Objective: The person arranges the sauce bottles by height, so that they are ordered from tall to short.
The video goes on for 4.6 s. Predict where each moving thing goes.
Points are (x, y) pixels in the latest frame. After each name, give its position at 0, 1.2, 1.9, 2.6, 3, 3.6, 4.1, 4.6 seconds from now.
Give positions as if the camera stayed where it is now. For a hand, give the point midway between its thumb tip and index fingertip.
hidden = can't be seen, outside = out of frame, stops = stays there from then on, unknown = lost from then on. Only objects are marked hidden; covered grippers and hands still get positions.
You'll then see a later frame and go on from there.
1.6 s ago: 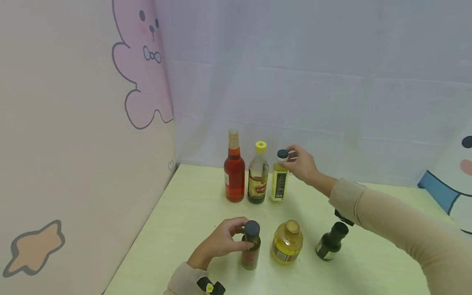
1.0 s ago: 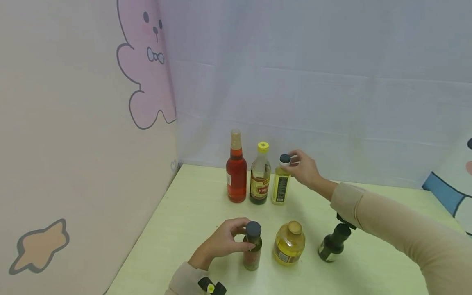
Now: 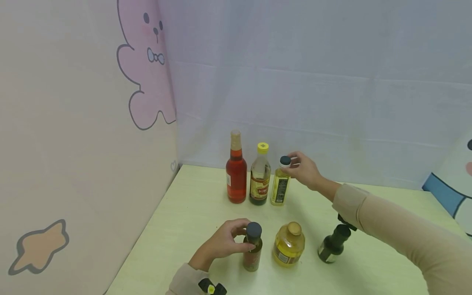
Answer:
right hand: (283, 164) (286, 165) (298, 159) (307, 165) (309, 170) (316, 177) (325, 188) (330, 201)

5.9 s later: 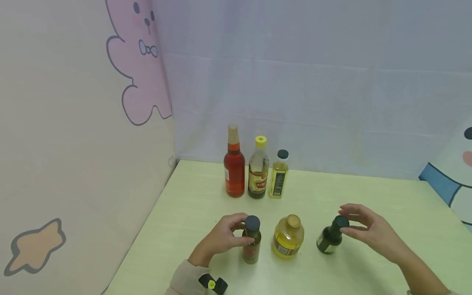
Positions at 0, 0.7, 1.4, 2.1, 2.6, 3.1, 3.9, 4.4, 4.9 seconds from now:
small bottle with red label and black cap: (251, 241) (251, 240) (259, 219) (282, 198) (288, 194) (294, 191) (299, 186) stops
left hand: (255, 233) (255, 232) (263, 206) (287, 184) (293, 180) (300, 178) (306, 174) stops
right hand: (341, 219) (338, 225) (336, 226) stops

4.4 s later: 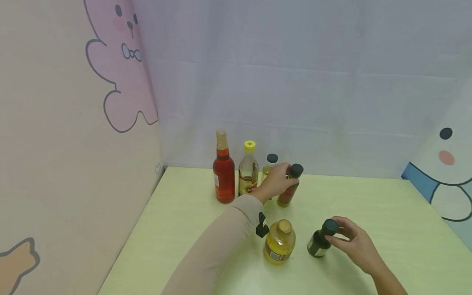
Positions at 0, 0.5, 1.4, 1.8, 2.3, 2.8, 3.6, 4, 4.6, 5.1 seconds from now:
left hand: (295, 176) (294, 174) (293, 170) (292, 170) (291, 172) (288, 179) (281, 195) (278, 204) (275, 226) (278, 238)

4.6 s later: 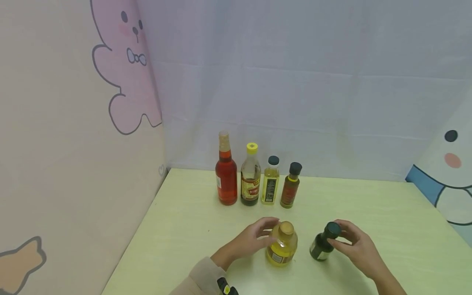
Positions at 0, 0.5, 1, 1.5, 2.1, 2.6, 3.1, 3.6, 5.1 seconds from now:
round yellow oil bottle with gold cap: (282, 244) (282, 244) (283, 244) (282, 244) (284, 240) (287, 228) (291, 221) (299, 211) (316, 198)
left hand: (277, 228) (279, 240) (282, 241) (283, 241) (285, 236) (288, 224) (291, 218) (300, 208) (316, 195)

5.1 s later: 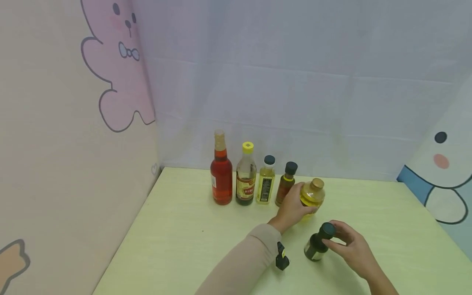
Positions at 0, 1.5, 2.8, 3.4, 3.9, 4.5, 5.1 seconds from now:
short dark green bottle: (319, 243) (319, 244) (330, 225) (333, 211) (333, 204) stops
right hand: (323, 231) (323, 232) (337, 212) (339, 198) (339, 191) stops

